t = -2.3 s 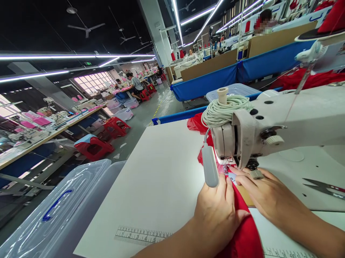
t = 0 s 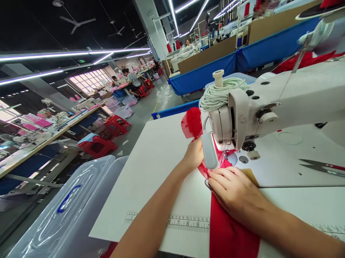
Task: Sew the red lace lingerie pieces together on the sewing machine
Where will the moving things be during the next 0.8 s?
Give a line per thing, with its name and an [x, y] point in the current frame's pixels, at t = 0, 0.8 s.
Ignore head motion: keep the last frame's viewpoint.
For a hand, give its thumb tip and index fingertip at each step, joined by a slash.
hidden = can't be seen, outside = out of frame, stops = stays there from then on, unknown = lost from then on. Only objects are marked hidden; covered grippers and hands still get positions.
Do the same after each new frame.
red lace lingerie cup piece: [229, 219] [223, 201]
bunch of sheer red lace pieces: [194, 129] [194, 120]
left hand: [204, 147]/[200, 148] [203, 135]/[204, 129]

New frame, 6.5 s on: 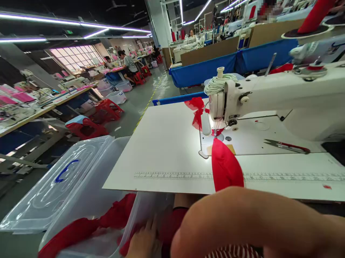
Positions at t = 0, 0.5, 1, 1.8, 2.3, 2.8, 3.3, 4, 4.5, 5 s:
red lace lingerie cup piece: [226, 165] [226, 165] [226, 167] [227, 168] [229, 170] [219, 172] [216, 173] [221, 170] [224, 174] [217, 172]

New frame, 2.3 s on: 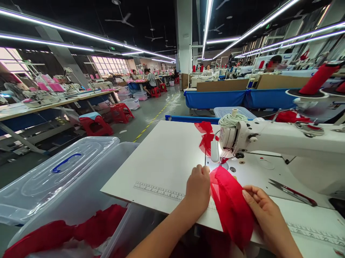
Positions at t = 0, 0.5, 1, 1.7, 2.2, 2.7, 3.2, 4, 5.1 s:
red lace lingerie cup piece: [232, 203] [221, 203] [219, 202] [224, 201] [227, 206] [219, 202] [225, 195] [225, 201] [229, 203]
left hand: [206, 181]/[211, 180] [215, 182]/[224, 191] [218, 187]/[214, 190] [214, 196]/[214, 182] [225, 204]/[225, 214] [225, 186]/[217, 193] [209, 169]/[215, 174] [229, 197]/[220, 183] [225, 185]/[220, 193]
right hand: [243, 189]/[240, 190] [238, 192]/[234, 191] [234, 195]/[235, 192] [230, 193]/[227, 196] [227, 199]/[227, 202] unknown

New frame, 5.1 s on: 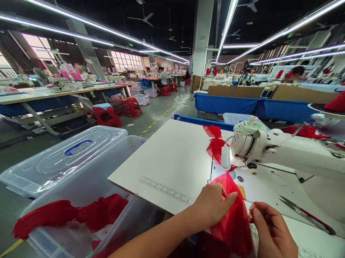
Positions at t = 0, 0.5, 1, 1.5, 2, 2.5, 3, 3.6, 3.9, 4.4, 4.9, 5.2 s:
red lace lingerie cup piece: [234, 214] [236, 216] [236, 205] [246, 206] [244, 209] [244, 211] [243, 213] [247, 217] [245, 217] [245, 217] [244, 212] [237, 205]
left hand: [233, 194]/[226, 202] [241, 191]/[236, 200] [214, 173]/[223, 179] [229, 186]/[240, 195] [227, 203]/[225, 210] [222, 183]/[227, 176] [222, 186]/[226, 193] [238, 195]/[232, 194] [228, 189]/[227, 193] [224, 193]/[231, 192] [222, 187]/[231, 188] [221, 185]/[226, 188]
right hand: [253, 208]/[252, 207] [254, 224]/[252, 213] unknown

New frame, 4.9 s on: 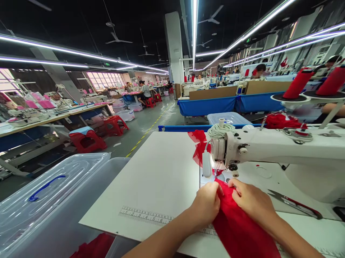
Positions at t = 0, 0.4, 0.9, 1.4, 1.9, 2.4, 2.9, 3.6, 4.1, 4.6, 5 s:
red lace lingerie cup piece: [237, 222] [228, 216] [223, 207] [221, 203] [227, 205] stops
left hand: [212, 198]/[220, 197] [211, 195]/[216, 198] [210, 186]/[214, 191] [207, 174]/[210, 180] [223, 204]/[213, 196] [222, 207]/[216, 186] [221, 206]/[216, 184] [221, 204]/[217, 183] [218, 201]/[217, 181] [217, 200]/[217, 181] [216, 198]/[216, 180]
right hand: [237, 192]/[232, 192] [228, 189]/[217, 188] [232, 191]/[220, 190] [233, 192]/[223, 196] [232, 191]/[222, 193] [239, 193]/[224, 195] [238, 193]/[225, 197] [238, 193]/[222, 192] [235, 193]/[224, 196] [235, 192]/[223, 194] [233, 190]/[223, 195]

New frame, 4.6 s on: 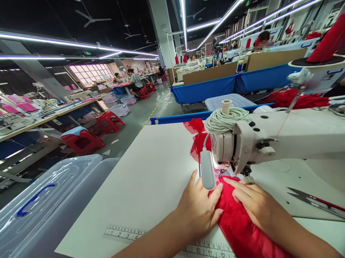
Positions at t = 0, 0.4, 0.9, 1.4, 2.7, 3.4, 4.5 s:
left hand: [224, 211]/[221, 184] [223, 208]/[221, 183] [229, 215]/[217, 205] [251, 256]/[225, 192] [246, 238]/[219, 212] outside/[229, 195] [244, 232]/[222, 203]
right hand: [246, 196]/[231, 199] [244, 196]/[231, 201] [246, 200]/[227, 195] [247, 201]/[229, 197] [250, 203]/[232, 199] [250, 205]/[231, 197] [247, 198]/[231, 200]

